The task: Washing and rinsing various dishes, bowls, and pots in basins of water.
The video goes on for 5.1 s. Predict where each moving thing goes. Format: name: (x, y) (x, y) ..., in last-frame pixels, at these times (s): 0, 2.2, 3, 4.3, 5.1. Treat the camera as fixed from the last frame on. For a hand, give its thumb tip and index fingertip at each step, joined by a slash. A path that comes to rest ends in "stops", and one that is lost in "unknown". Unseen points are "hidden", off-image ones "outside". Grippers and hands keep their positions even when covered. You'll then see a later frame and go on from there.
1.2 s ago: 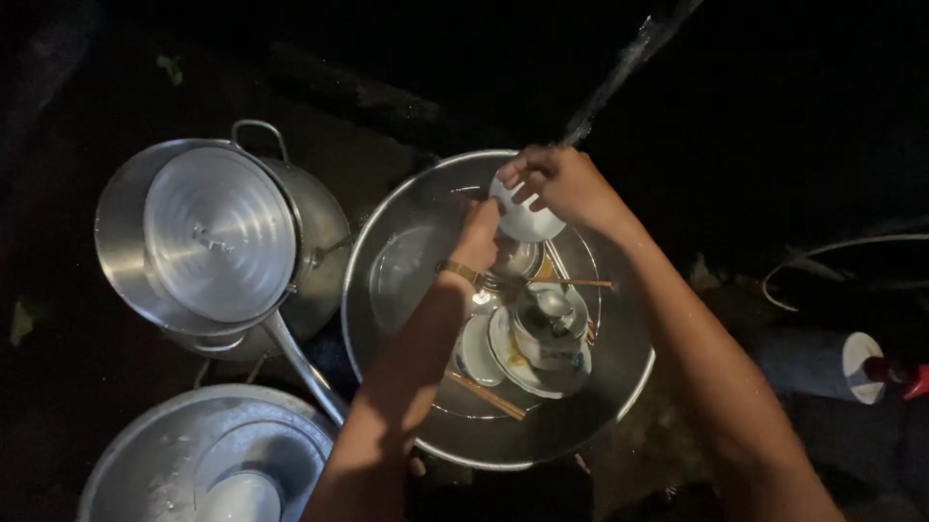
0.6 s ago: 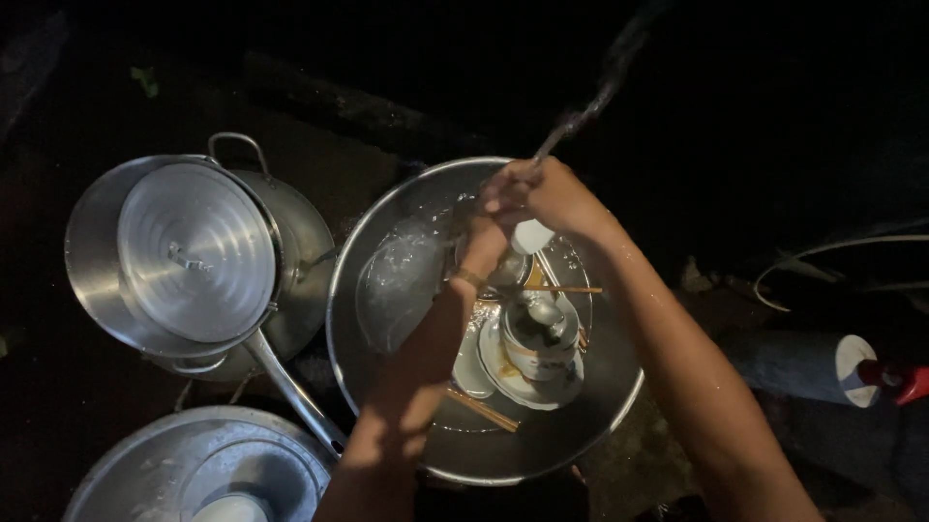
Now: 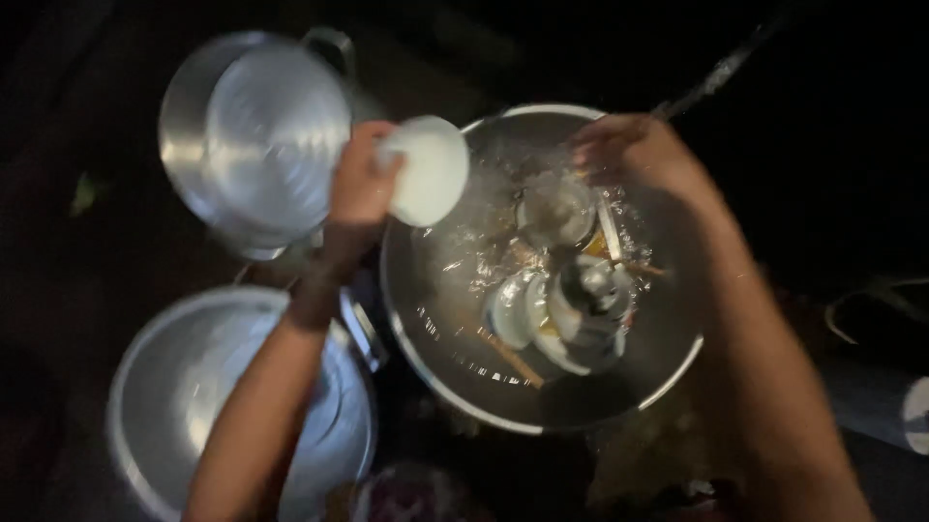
white ceramic bowl: (427, 171) (216, 441) stops
small white bowl: (509, 310) (509, 310) (470, 247) (300, 452) (292, 462)
clear plastic lid: (462, 254) (462, 254) (462, 254) (429, 317) (461, 245)
left hand: (403, 165)/(391, 134) (421, 223)/(416, 219) (450, 258)/(444, 244) (300, 482)/(294, 463) (372, 375)/(348, 356)

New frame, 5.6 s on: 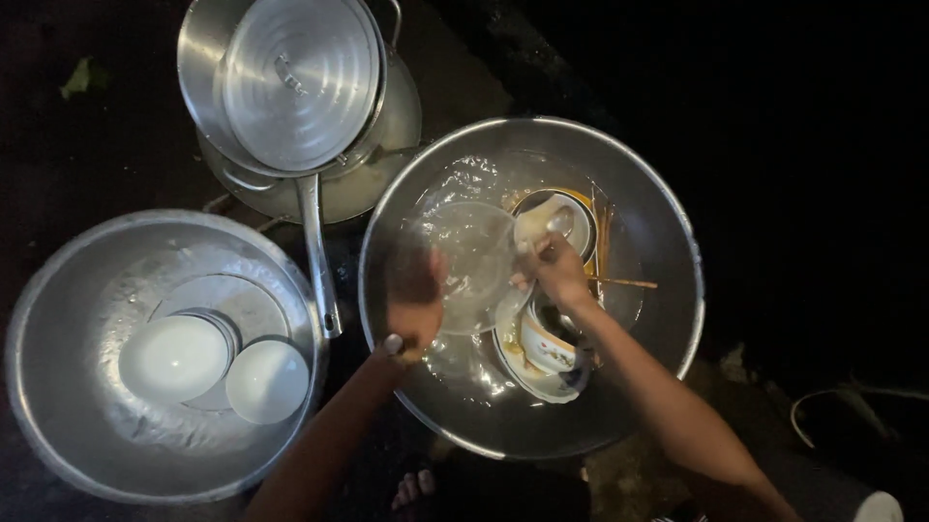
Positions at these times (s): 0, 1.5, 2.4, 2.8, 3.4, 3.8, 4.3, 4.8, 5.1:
clear plastic lid: (464, 268) (461, 271) (449, 260) (444, 253) (452, 251) stops
metal spoon: hidden hidden (548, 302) (568, 243) (461, 247) (479, 231) (446, 274) (465, 272) (456, 287)
left hand: (437, 285)/(443, 265) (441, 335)/(397, 312) (430, 325)/(428, 288) (423, 308)/(412, 283) (435, 303)/(432, 280) (437, 315)/(428, 283) (439, 316)/(429, 283) (429, 327)/(426, 303) (435, 306)/(436, 283)
right hand: (523, 257)/(532, 250) (541, 247)/(544, 221) (571, 284)/(557, 273) (608, 247)/(601, 234) (509, 278)/(512, 279) (510, 267)/(509, 263) (491, 291)/(494, 290) (513, 302)/(515, 305) (508, 307)/(512, 309)

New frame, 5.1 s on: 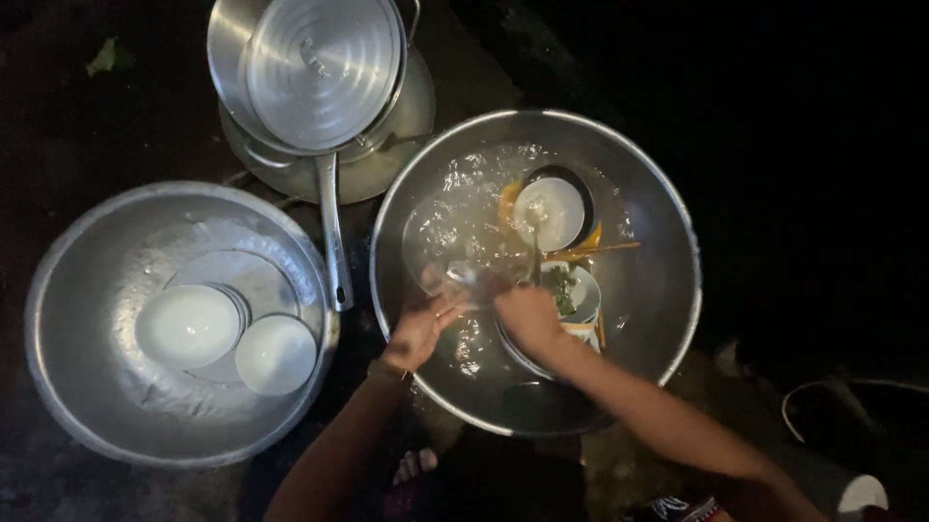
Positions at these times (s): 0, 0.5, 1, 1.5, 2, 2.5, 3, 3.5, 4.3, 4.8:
clear plastic lid: (466, 246) (464, 239) (464, 243) (473, 251) (473, 254) (474, 257) (465, 249) (462, 250) (484, 255) (470, 258)
metal spoon: (469, 276) (516, 249) (527, 256) (481, 213) (456, 231) (454, 248) (458, 272) (453, 266) (512, 216) (470, 230)
left hand: (446, 294)/(447, 272) (441, 298)/(430, 266) (446, 290)/(443, 274) (437, 320)/(448, 272) (455, 303)/(457, 280) (460, 307)/(456, 286) (447, 299)/(429, 266) (438, 295)/(434, 271) (441, 343)/(438, 324) (435, 310)/(432, 268)
right hand: (518, 298)/(521, 300) (545, 287)/(548, 288) (546, 291)/(553, 292) (508, 256)/(510, 255) (492, 259)/(494, 253) (487, 273)/(494, 271) (502, 295)/(502, 287) (488, 294)/(491, 292) (528, 249)/(530, 251) (488, 261)/(490, 258)

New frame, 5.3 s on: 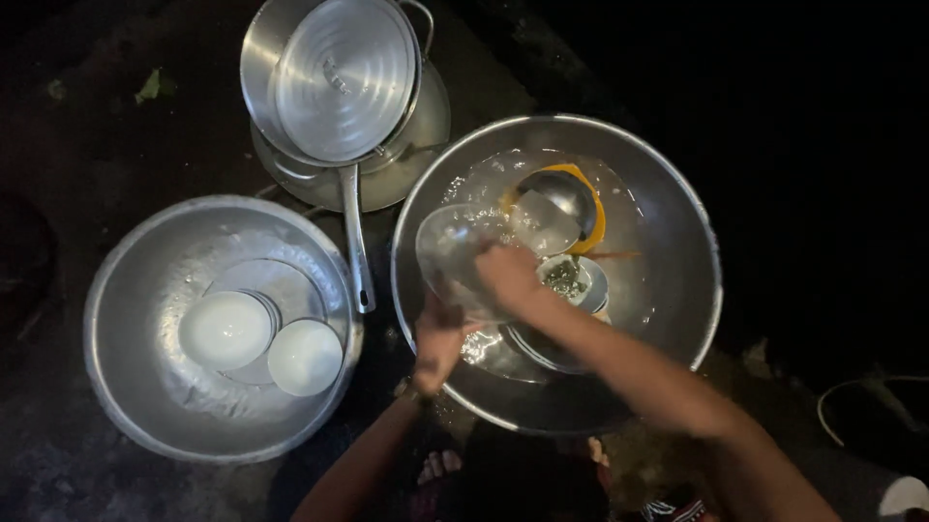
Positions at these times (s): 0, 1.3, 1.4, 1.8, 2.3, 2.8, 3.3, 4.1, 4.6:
clear plastic lid: (472, 264) (446, 205) (416, 215) (190, 238) (287, 270) (283, 246) stops
metal spoon: (464, 235) (477, 264) (485, 269) (501, 256) (528, 244) (625, 218) (604, 215) (541, 241) (501, 280)
small steel bowl: (555, 206) (555, 206) (555, 206) (555, 206) (555, 206) (594, 201) (465, 168) (497, 245) (462, 237)
left hand: (447, 344)/(449, 275) (402, 279)/(391, 238) (358, 274)/(351, 241) (167, 290)/(182, 261) (286, 260)/(305, 254) (559, 197)/(592, 165) (426, 192)/(408, 168) (466, 270)/(470, 260) (414, 251)/(429, 209)
right hand: (492, 276)/(492, 273) (523, 296)/(526, 296) (525, 296)/(525, 293) (534, 285)/(525, 266) (557, 271)/(553, 250) (628, 254)/(626, 246) (613, 253)/(610, 242) (583, 277)/(571, 254) (539, 295)/(525, 279)

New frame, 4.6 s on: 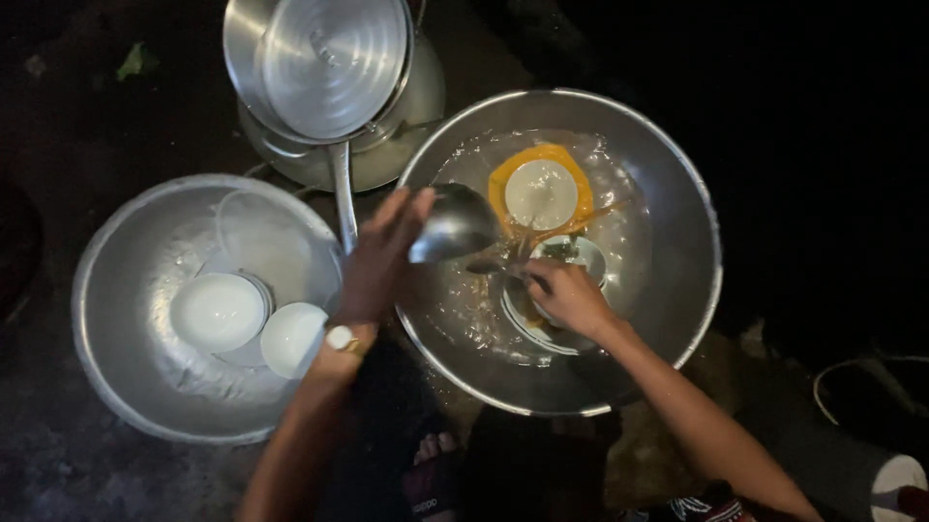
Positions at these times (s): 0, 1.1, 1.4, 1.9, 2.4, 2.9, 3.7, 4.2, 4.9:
metal spoon: (493, 268) (546, 205) (507, 162) (458, 209) (473, 253) (468, 252) (345, 261) (290, 291) (287, 279)
small steel bowl: (449, 223) (259, 269) stops
small white bowl: (541, 194) (532, 204) (516, 197) (458, 240) (470, 264) (464, 250) (280, 358) (293, 362) (287, 345)
left hand: (402, 238)/(417, 195) (364, 258)/(382, 246) (407, 260)/(412, 242) (440, 245)/(440, 215) (458, 287)/(462, 273) (462, 271)/(464, 265) (264, 388)/(261, 371) (277, 388)/(265, 390) (313, 318)/(278, 302)
right hand: (532, 284)/(519, 267) (557, 204)/(561, 178) (550, 190)/(533, 168) (497, 223)/(491, 197) (504, 276)/(492, 258) (492, 251)/(487, 259) (391, 289)/(368, 270) (295, 320)/(283, 298) (571, 191)/(580, 180)

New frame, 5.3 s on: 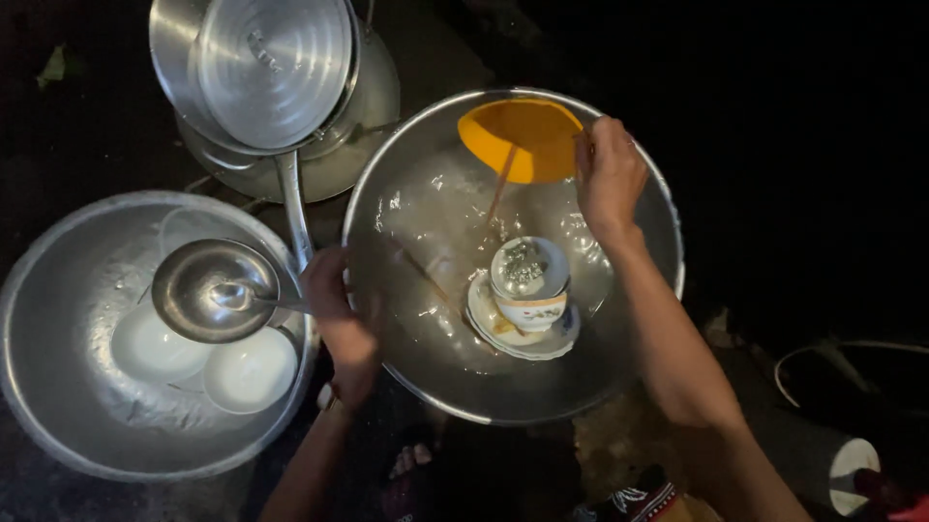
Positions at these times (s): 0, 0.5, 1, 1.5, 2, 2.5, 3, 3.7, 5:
orange plastic bowl: (521, 139) (465, 218) (391, 249) (49, 438) (123, 443) (138, 452) (130, 429) stops
small white bowl: (528, 270) (528, 270) (526, 263) (499, 258) (399, 245) (386, 282) (382, 298) (408, 281) (220, 379)
floral patterned bowl: (531, 307) (531, 307) (531, 307) (531, 307) (531, 307) (531, 307) (531, 307) (531, 307) (450, 167)
left hand: (378, 287)/(342, 252) (424, 251)/(403, 226) (344, 281)/(347, 275) (121, 456)/(80, 475) (123, 475)/(60, 505) (120, 485)/(57, 500) (367, 334)/(322, 308) (406, 305)/(397, 282) (200, 403)/(175, 407)
right hand: (578, 137)/(588, 139) (513, 214)/(516, 207) (552, 253)/(555, 239) (531, 237)/(523, 218) (439, 231)/(437, 203) (414, 258)/(403, 240) (430, 289)/(423, 262) (437, 270)/(440, 245) (478, 179)/(485, 147)

